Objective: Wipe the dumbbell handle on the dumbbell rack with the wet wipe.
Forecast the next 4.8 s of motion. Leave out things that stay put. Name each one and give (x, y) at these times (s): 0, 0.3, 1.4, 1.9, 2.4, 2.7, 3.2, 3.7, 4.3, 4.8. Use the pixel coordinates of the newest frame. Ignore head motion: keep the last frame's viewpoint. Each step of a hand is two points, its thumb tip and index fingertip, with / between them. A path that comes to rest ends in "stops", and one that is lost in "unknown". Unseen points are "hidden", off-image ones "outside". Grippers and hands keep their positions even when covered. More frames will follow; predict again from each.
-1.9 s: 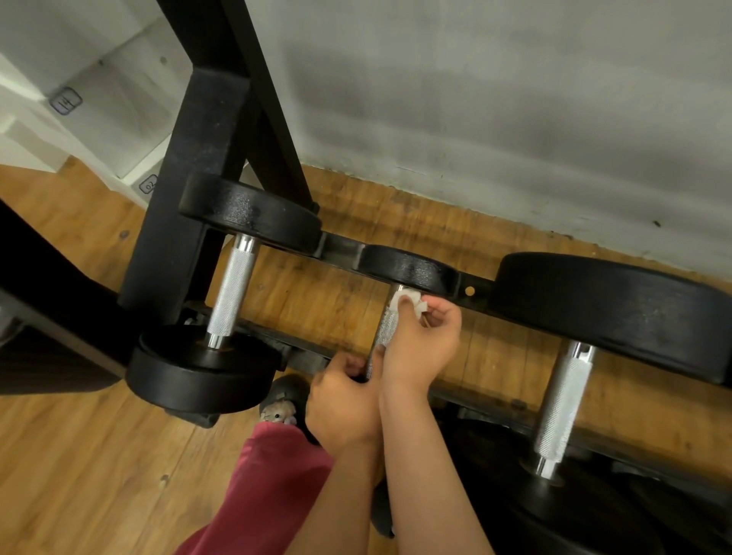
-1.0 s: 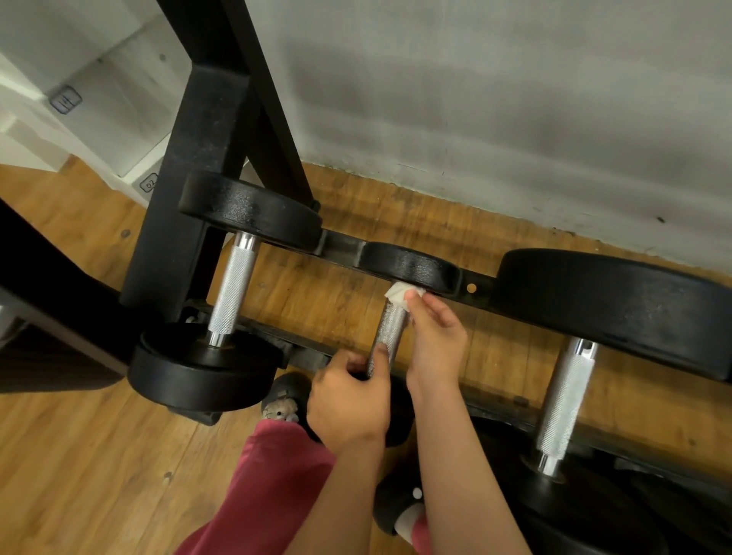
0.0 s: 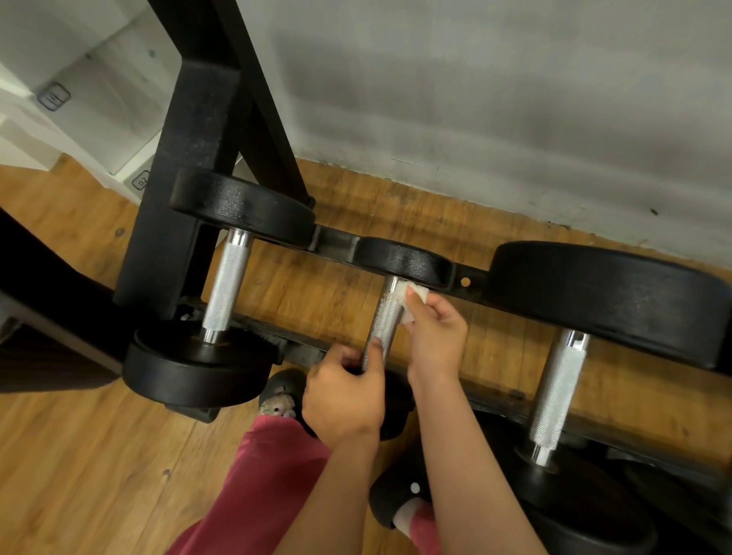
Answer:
white wet wipe: (414, 298) (412, 296) (412, 309) (407, 303) (415, 314) (405, 310) (401, 313) (399, 307) (401, 311) (401, 317)
left hand: (373, 335)/(363, 361) (373, 334)/(363, 360) (374, 336)/(363, 359) (373, 336)/(364, 361) (373, 336)/(362, 359) (373, 336)/(363, 360) (373, 335)/(364, 359) (373, 335)/(364, 357) (335, 343)/(345, 363) (337, 345)/(344, 364)
right hand: (406, 292)/(404, 292) (402, 293)/(403, 291) (414, 314)/(418, 298) (397, 305)/(405, 292) (407, 315)/(427, 291) (405, 310)/(405, 295) (400, 314)/(403, 300) (387, 311)/(396, 299) (393, 311)/(397, 307) (392, 318)/(396, 317)

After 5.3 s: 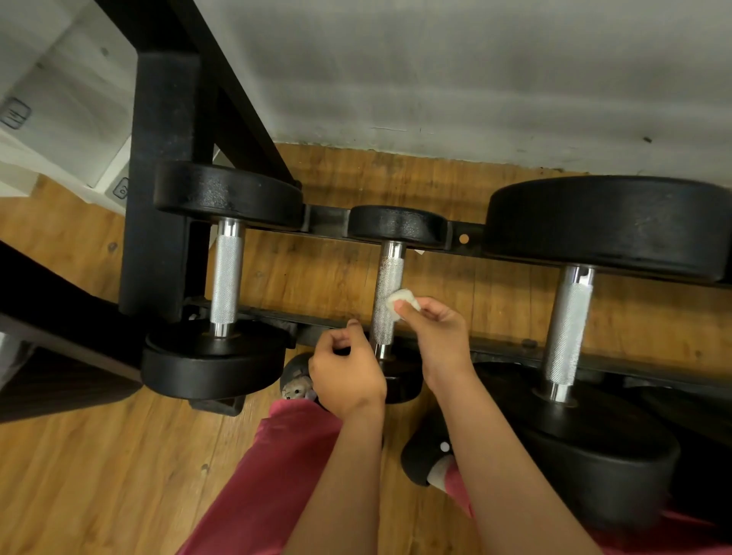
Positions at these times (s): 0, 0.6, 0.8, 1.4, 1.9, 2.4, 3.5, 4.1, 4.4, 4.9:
white wet wipe: (400, 301) (399, 320) (393, 332) (393, 342) (396, 320) (404, 280) (394, 352) (373, 368) (358, 333) (373, 278)
left hand: (345, 321)/(357, 338) (346, 322)/(357, 336) (361, 317)/(362, 334) (362, 316)/(361, 332) (360, 316)/(360, 333) (359, 318)/(360, 332) (361, 324)/(367, 331) (358, 366)/(361, 372) (341, 321)/(329, 319) (381, 280)/(372, 281)
right hand: (395, 303)/(396, 301) (393, 322)/(394, 324) (380, 339)/(386, 334) (382, 355)/(386, 348) (388, 327)/(396, 324) (393, 285)/(405, 279) (386, 359)/(386, 359) (398, 365)/(378, 346) (428, 332)/(406, 337) (395, 324)/(383, 327)

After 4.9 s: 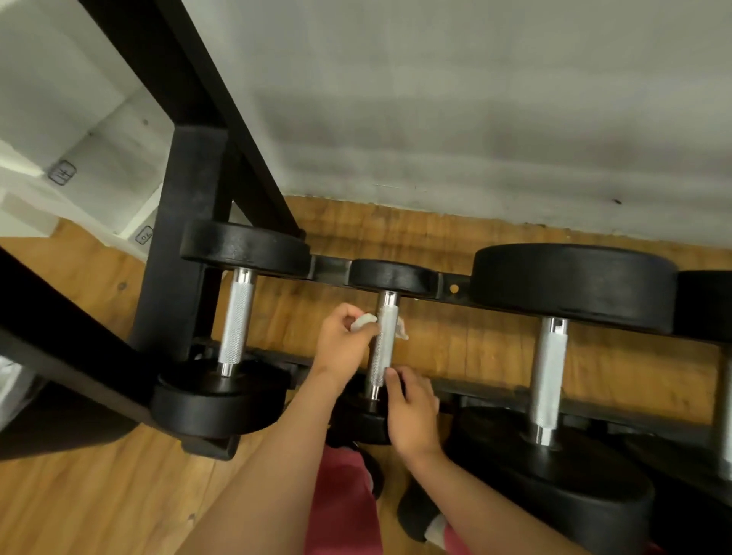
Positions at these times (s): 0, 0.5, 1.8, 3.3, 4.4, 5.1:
white wet wipe: (371, 323) (380, 306) (390, 306) (388, 321) (387, 318) (381, 319)
left hand: (378, 324)/(370, 326) (375, 309)/(374, 298) (383, 300)/(382, 296) (390, 317)/(385, 308) (385, 315)/(383, 313) (381, 312)/(382, 316)

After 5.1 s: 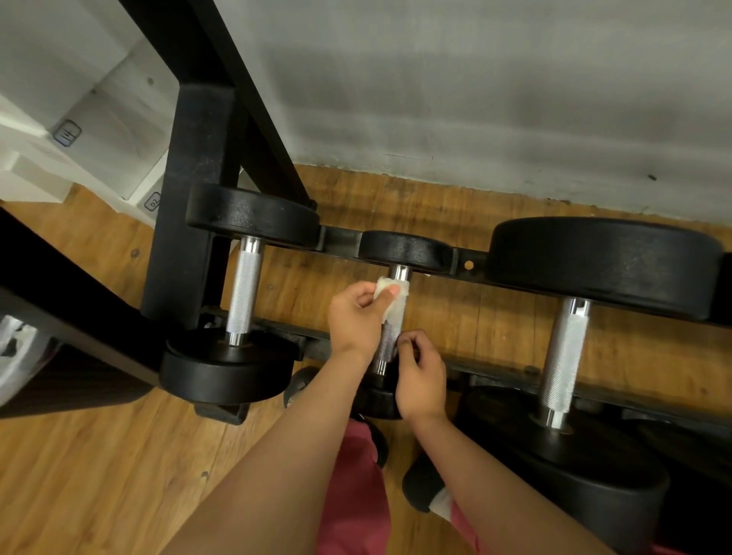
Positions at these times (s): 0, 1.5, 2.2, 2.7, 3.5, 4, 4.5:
white wet wipe: (391, 294) (378, 339) (381, 348) (383, 345) (379, 308) (424, 371) (656, 502)
left hand: (391, 287)/(392, 291) (390, 341)/(377, 341) (391, 372)/(375, 352) (395, 362)/(376, 359) (389, 315)/(382, 313) (405, 382)/(419, 378) (514, 490)/(523, 429)
right hand: (401, 339)/(391, 349) (407, 337)/(392, 349) (406, 337)/(391, 348) (404, 337)/(391, 348) (407, 334)/(392, 347) (412, 375)/(403, 367) (666, 524)/(647, 492)

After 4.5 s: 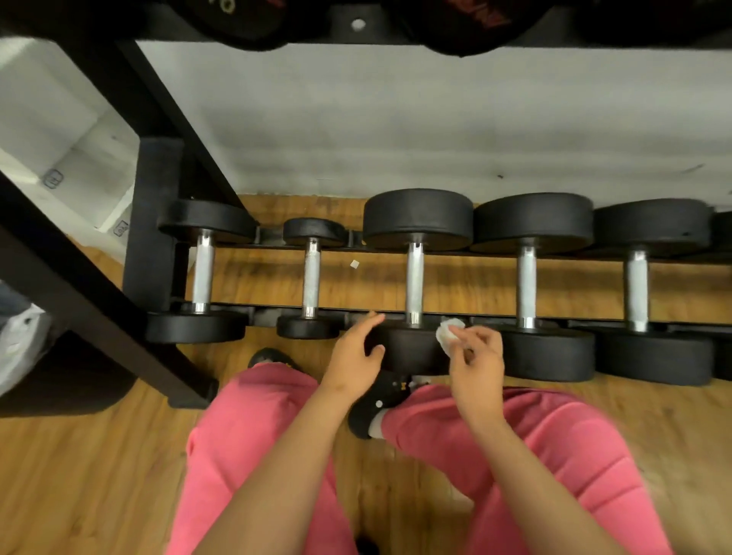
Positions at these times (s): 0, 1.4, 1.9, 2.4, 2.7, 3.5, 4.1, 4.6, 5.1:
white wet wipe: (450, 333) (445, 276) (389, 214) (443, 175) (461, 216) (426, 255) (425, 256) (429, 260) (426, 253)
left hand: (380, 346)/(383, 314) (403, 320)/(395, 314) (405, 285)/(403, 283) (409, 296)/(409, 296) (412, 297)/(416, 302) (407, 296)/(414, 305) stops
right hand: (453, 342)/(446, 330) (449, 292)/(448, 277) (400, 244)/(386, 225) (448, 202)/(440, 187) (466, 235)/(458, 223) (416, 252)/(422, 252) (429, 249)/(429, 247) (420, 249)/(425, 255) (414, 251)/(412, 255)

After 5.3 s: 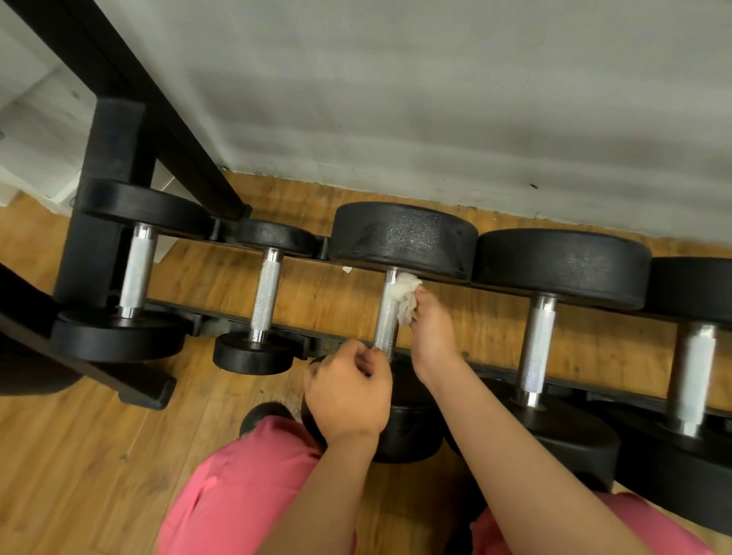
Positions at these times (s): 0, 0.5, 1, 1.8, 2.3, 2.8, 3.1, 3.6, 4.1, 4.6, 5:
right hand: (413, 292)/(401, 292) (391, 278)/(393, 280) (399, 278)/(395, 287) (412, 280)/(403, 284) (401, 284)/(405, 281) (406, 281)/(404, 288) (405, 282)/(405, 291) (392, 288)/(392, 291) (398, 298)/(400, 301) (399, 294)/(409, 300) (399, 300)/(409, 317)

